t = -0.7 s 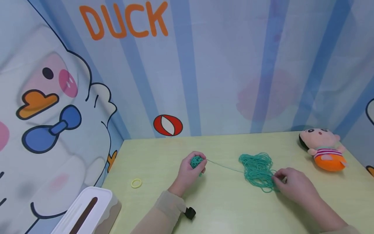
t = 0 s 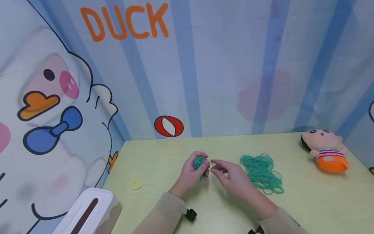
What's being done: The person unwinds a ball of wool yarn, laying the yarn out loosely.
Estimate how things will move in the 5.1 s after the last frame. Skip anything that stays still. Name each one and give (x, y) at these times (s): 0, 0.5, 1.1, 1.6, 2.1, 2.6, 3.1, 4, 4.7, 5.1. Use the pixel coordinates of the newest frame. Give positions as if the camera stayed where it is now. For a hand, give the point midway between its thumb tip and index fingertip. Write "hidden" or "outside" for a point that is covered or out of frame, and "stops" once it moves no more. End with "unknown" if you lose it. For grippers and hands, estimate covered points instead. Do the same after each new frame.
left hand: (206, 156) (202, 156) (199, 155) (202, 155) (207, 158) (208, 159) (204, 155) (205, 156) (197, 152) (207, 158)
right hand: (210, 161) (223, 160) (261, 169) (272, 173) (266, 176) (254, 178) (239, 164) (219, 157) (234, 159) (236, 157)

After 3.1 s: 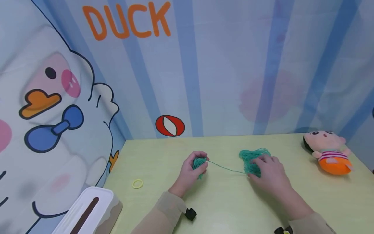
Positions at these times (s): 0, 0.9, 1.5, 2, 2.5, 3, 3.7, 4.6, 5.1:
green wool yarn ball: (199, 164) (199, 164) (200, 162) (204, 163) (204, 164) (203, 165) (204, 164) (209, 168) (206, 168)
left hand: (205, 155) (207, 156) (198, 152) (208, 158) (207, 158) (205, 157) (208, 158) (215, 163) (210, 161)
right hand: (240, 164) (220, 158) (235, 159) (238, 158) (237, 165) (253, 155) (258, 161) (216, 163) (218, 166)

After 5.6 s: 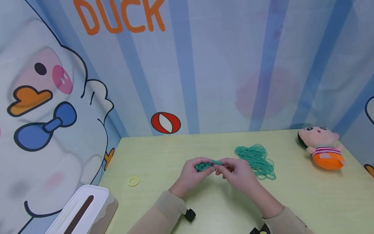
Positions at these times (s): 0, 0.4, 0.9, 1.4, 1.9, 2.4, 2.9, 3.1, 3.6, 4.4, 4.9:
green wool yarn ball: (203, 166) (198, 163) (193, 166) (189, 166) (195, 163) (196, 163) (194, 162) (190, 160) (187, 160) (194, 162) (195, 160)
left hand: (212, 161) (205, 158) (193, 154) (188, 154) (199, 155) (202, 154) (203, 155) (198, 155) (194, 153) (201, 154) (200, 153)
right hand: (213, 163) (222, 155) (240, 157) (260, 162) (253, 166) (209, 157) (230, 150) (239, 150) (263, 155) (213, 158) (212, 155)

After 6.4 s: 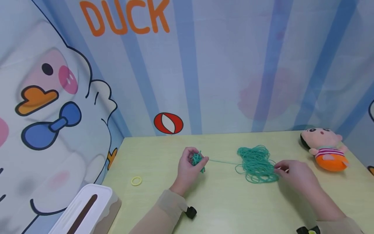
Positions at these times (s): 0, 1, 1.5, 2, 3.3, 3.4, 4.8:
green wool yarn ball: (196, 159) (201, 159) (201, 161) (206, 158) (195, 161) (195, 161) (197, 163)
right hand: (266, 164) (216, 154) (240, 146) (247, 150) (271, 164) (269, 164) (240, 153)

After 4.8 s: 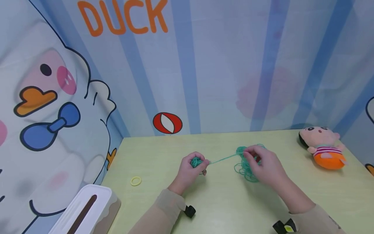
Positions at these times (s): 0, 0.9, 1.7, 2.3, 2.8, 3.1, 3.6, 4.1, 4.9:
right hand: (239, 152) (267, 161) (207, 159) (227, 150) (251, 148) (260, 155) (255, 162) (211, 162) (246, 148)

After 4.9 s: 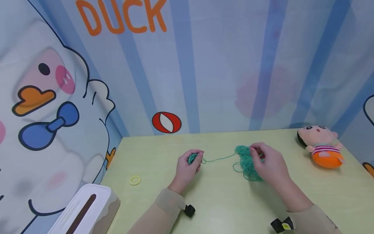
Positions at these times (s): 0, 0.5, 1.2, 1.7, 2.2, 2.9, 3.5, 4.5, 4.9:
right hand: (245, 147) (264, 158) (213, 156) (220, 157) (244, 153) (263, 155) (248, 153) (233, 154) (248, 153)

